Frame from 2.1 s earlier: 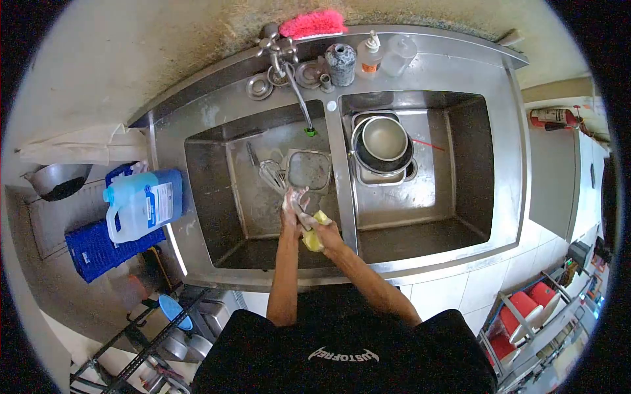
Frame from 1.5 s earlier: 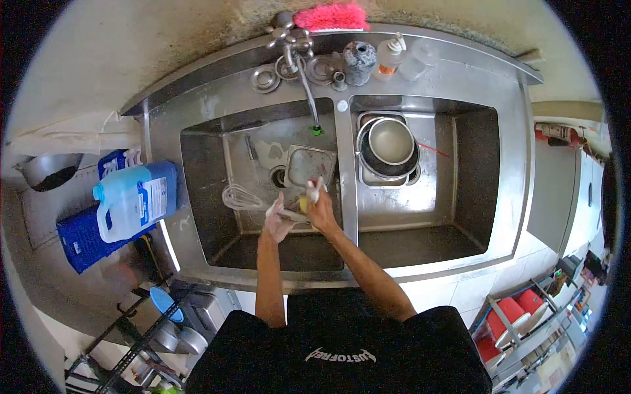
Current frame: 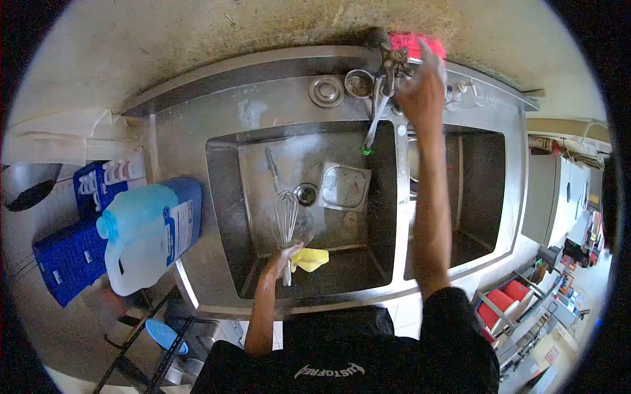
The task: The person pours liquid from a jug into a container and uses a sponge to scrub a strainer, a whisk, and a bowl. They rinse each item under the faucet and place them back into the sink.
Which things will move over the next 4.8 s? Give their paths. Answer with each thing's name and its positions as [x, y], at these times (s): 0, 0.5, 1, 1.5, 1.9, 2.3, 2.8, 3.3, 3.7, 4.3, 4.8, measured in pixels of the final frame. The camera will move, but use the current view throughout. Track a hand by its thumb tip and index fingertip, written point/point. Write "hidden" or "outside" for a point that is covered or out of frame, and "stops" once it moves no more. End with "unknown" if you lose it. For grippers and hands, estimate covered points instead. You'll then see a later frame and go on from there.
metal wire whisk: [286, 230] [273, 237] [270, 242] [276, 238] [280, 239] [290, 234] [291, 233] [290, 232] [292, 232] [296, 243] [273, 241]
yellow sponge: [310, 259] [299, 264] [295, 267] [301, 264] [301, 265] [306, 262] [303, 265] [300, 265] [303, 264] [310, 261] [296, 268]
left hand: [297, 245]/[301, 246] [286, 251]/[288, 255] [283, 254]/[286, 261] [291, 254]/[291, 255] [292, 255]/[293, 256] [297, 252]/[294, 247] [296, 252]/[297, 249] [292, 251]/[298, 252] [299, 254]/[300, 251] [297, 251]/[303, 248] [284, 256]/[287, 260]
right hand: [404, 74]/[410, 67] [389, 99]/[378, 98] [383, 93]/[377, 96] [382, 97]/[376, 99] [351, 154]/[351, 142] [418, 185]/[414, 171] [428, 197]/[433, 180] [407, 182]/[415, 165] [404, 180]/[414, 162] [404, 140]/[410, 131] [399, 91]/[414, 73]

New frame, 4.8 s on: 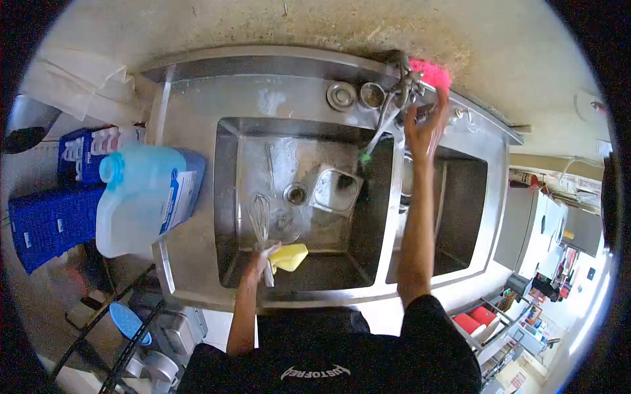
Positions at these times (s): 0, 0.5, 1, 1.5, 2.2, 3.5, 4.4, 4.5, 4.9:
metal wire whisk: [262, 232] [258, 232] [303, 207] [268, 210] [257, 168] stops
yellow sponge: [289, 257] [298, 264] [359, 249] [361, 298] [455, 283] [319, 200] [291, 236] [286, 214] [306, 241]
small steel bowl: [408, 177] [408, 177] [408, 177] [408, 177] [410, 178] [335, 219] [293, 224] [306, 221] [299, 218]
left hand: [279, 244]/[280, 249] [283, 249]/[287, 250] [338, 238]/[339, 233] [302, 227]/[302, 226] [405, 179]/[397, 170] [309, 233]/[305, 234] [272, 232]/[271, 231] [278, 235]/[277, 237] [274, 226]/[273, 231]
right hand: [416, 103]/[431, 92] [390, 136]/[410, 114] [363, 261]/[368, 250] [372, 289]/[365, 279] [462, 287]/[460, 278] [327, 210]/[330, 195] [295, 228]/[291, 214] [300, 222]/[293, 213] [310, 259]/[311, 232]

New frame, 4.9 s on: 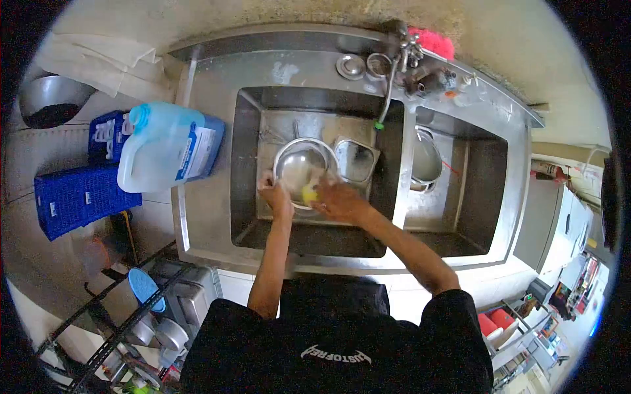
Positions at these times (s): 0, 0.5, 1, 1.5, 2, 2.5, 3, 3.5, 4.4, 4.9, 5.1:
yellow sponge: [311, 194] [381, 173] [402, 202] [395, 211] [375, 219] [463, 234] [466, 250] [470, 213] [415, 155] [311, 194] [308, 197]
small steel bowl: [305, 172] [370, 207] [371, 215] [350, 197] [288, 184] [278, 171] stops
metal fork: hidden [424, 141] [424, 141] [424, 141] [424, 141] [424, 141] [420, 140] [445, 163] [371, 188] [305, 176] [298, 172]
left hand: [280, 178]/[278, 182] [354, 193]/[353, 192] [371, 205]/[372, 202] [344, 199]/[347, 193] [302, 187]/[293, 183] [419, 166]/[419, 160] [426, 147]/[425, 149] [437, 169]/[432, 168] [360, 211]/[360, 217] [305, 197]/[312, 199] [296, 193]/[300, 190]
right hand: [313, 212]/[316, 187] [374, 187]/[376, 174] [394, 219]/[395, 201] [388, 217]/[388, 204] [384, 219]/[370, 214] [475, 230]/[467, 228] [482, 247]/[466, 240] [476, 215]/[475, 208] [419, 165]/[418, 157] [331, 204]/[330, 198] [313, 208]/[313, 197]

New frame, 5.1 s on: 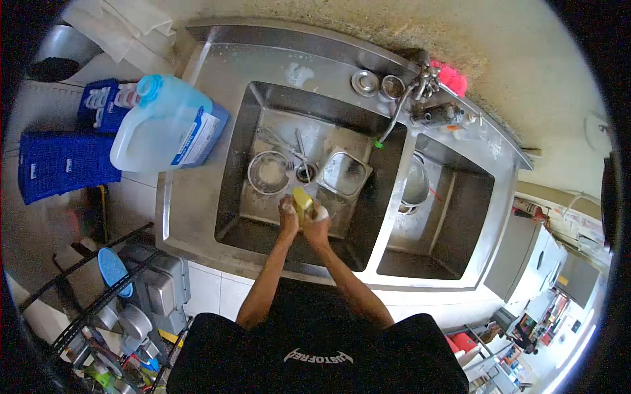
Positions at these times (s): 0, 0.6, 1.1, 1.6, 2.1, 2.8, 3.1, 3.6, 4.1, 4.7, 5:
yellow sponge: [302, 204] [334, 234] [423, 266] [415, 247] [403, 234] [419, 235] [438, 257] [457, 256] [432, 186] [300, 197] [331, 167]
large steel mixing bowl: [413, 181] [413, 181] [413, 181] [413, 181] [413, 181] [413, 181] [410, 179] [442, 197] [394, 206] [295, 156] [279, 155]
square steel pan: [344, 173] [344, 173] [345, 176] [346, 177] [320, 84] [317, 66] stops
metal fork: [293, 177] [265, 178] [260, 159] stops
left hand: [288, 198]/[292, 195] [276, 184]/[275, 182] [322, 173]/[318, 173] [315, 176]/[315, 172] [287, 98]/[283, 92] [413, 158]/[413, 155] [413, 200]/[413, 196] [451, 187]/[442, 189] [391, 190]/[386, 186] [258, 171]/[257, 159] [237, 170]/[241, 163]
right hand: [305, 216]/[307, 205] [340, 239]/[342, 228] [431, 270]/[430, 262] [423, 250]/[422, 244] [411, 239]/[412, 232] [427, 237]/[421, 234] [447, 259]/[440, 255] [466, 261]/[458, 257] [415, 210]/[424, 189] [316, 200]/[313, 180] [321, 173]/[319, 165]

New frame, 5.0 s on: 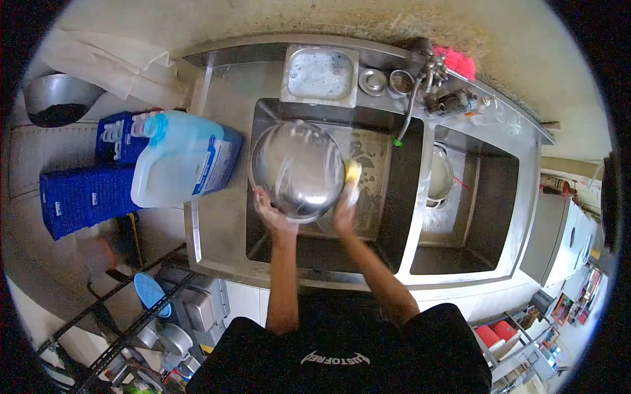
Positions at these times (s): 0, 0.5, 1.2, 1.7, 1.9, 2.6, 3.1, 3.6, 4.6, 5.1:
yellow sponge: [352, 174] [343, 158] [313, 73] [295, 172] [282, 162] [316, 170] [368, 221] [349, 233] [361, 234] [382, 199]
large steel mixing bowl: [298, 169] [294, 178] [290, 177] [295, 172] [307, 174] [345, 200] [358, 220] [357, 210] [350, 206] [409, 215]
left hand: [257, 192]/[261, 183] [323, 201]/[319, 188] [263, 193]/[259, 192] [265, 190]/[262, 189] [273, 197]/[268, 196] [303, 215]/[300, 207] [331, 247]/[334, 249] [330, 242]/[332, 243] [327, 233]/[319, 222] [375, 241]/[366, 223]
right hand: [342, 182]/[339, 174] [332, 172]/[341, 157] [318, 84]/[321, 66] [306, 174]/[305, 157] [302, 176]/[299, 168] [313, 193]/[308, 180] [370, 221]/[375, 216] [365, 237]/[366, 216] [361, 258]/[368, 242] [390, 206]/[391, 189]

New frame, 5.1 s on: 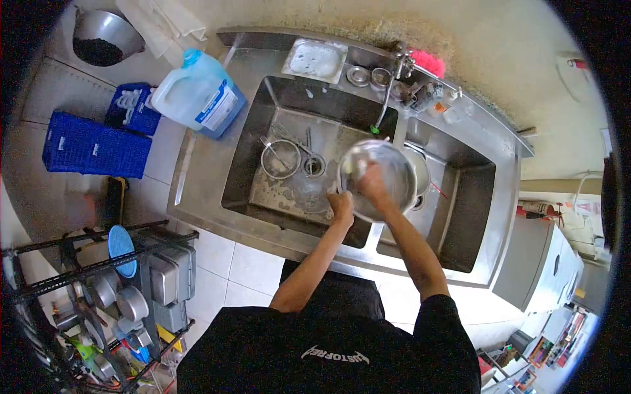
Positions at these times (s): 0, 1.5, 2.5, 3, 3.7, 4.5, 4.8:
yellow sponge: [353, 167] [312, 149] [357, 147] [372, 177] [305, 159] [309, 146] [315, 174]
large steel mixing bowl: [377, 180] [322, 170] [348, 185] [332, 179] [326, 165] [303, 154] [306, 154]
left hand: [341, 193]/[334, 178] [299, 151]/[306, 156] [335, 169]/[330, 176] [298, 175]/[296, 175] [296, 174]/[296, 165] [280, 173]/[279, 166] [287, 164]/[280, 156]
right hand: [360, 175]/[363, 159] [317, 159]/[321, 145] [360, 159]/[358, 150] [371, 178]/[369, 174] [324, 169]/[322, 160] [318, 158]/[317, 151] [322, 174]/[322, 170]

